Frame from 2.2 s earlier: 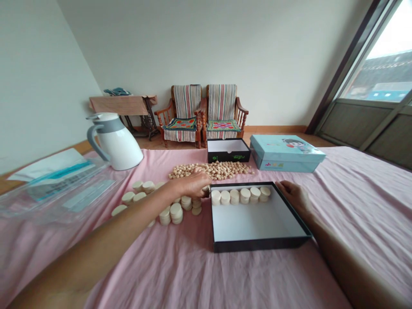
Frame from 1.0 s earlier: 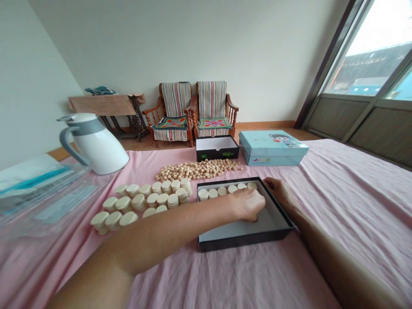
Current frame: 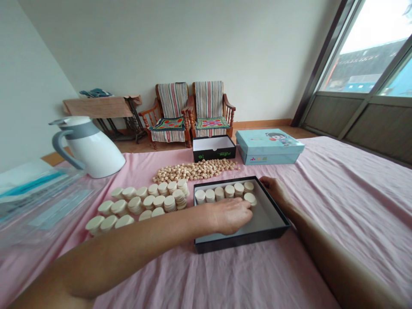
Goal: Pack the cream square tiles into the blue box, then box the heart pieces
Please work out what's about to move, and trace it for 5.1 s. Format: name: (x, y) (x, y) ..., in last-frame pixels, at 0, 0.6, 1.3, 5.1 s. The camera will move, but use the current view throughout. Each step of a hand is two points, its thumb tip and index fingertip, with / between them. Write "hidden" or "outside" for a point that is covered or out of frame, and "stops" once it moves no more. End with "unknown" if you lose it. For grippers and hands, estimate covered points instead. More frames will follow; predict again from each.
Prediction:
left hand: (240, 219)/(244, 223) (251, 215)/(249, 215) (246, 190)/(248, 190) (186, 198)/(189, 194)

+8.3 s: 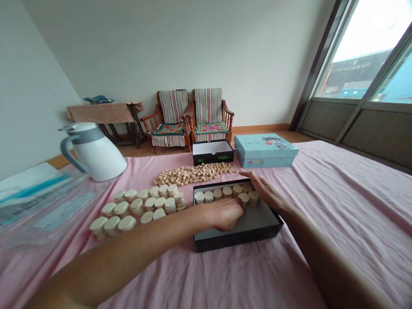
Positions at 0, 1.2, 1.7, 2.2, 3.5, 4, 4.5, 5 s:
left hand: (236, 218)/(240, 221) (237, 201)/(249, 197) (170, 197)/(179, 192) (178, 208)/(182, 201) (175, 209)/(177, 208) (176, 205)/(178, 207) (177, 191)/(187, 186) (133, 211)/(140, 207)
right hand: (250, 172)/(238, 173) (264, 172)/(249, 178) (264, 175)/(250, 179) (261, 175)/(250, 180) (254, 178)/(248, 179) (251, 179)/(246, 180) (252, 178)/(247, 180) (226, 174)/(226, 173)

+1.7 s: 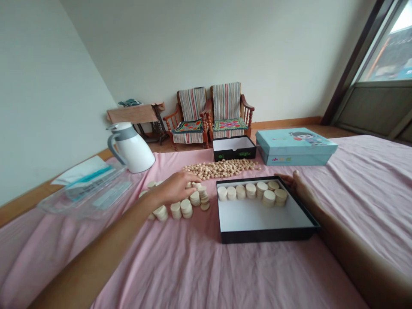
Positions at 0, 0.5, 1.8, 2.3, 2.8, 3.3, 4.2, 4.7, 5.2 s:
left hand: (195, 188)/(203, 184) (202, 199)/(206, 193) (199, 199)/(201, 199) (200, 196)/(202, 198) (202, 183)/(211, 179) (166, 197)/(171, 195) (183, 219)/(187, 204) (183, 217)/(189, 205) (183, 215)/(189, 205)
right hand: (292, 172)/(275, 175) (289, 172)/(275, 177) (281, 175)/(273, 175) (278, 176)/(271, 176) (279, 175)/(272, 176) (252, 169)/(251, 168) (199, 197)/(190, 194) (203, 197)/(198, 194) (206, 201)/(201, 196)

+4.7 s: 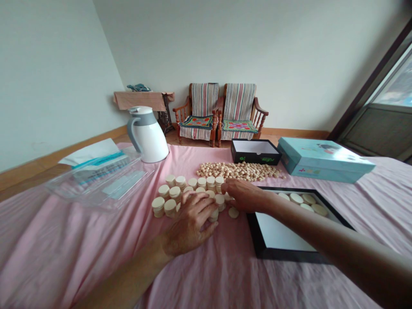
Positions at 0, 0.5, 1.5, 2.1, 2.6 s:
right hand: (233, 200)/(225, 195) (236, 205)/(230, 198) (225, 197)/(229, 194) (227, 199)/(230, 193) (233, 203)/(235, 197)

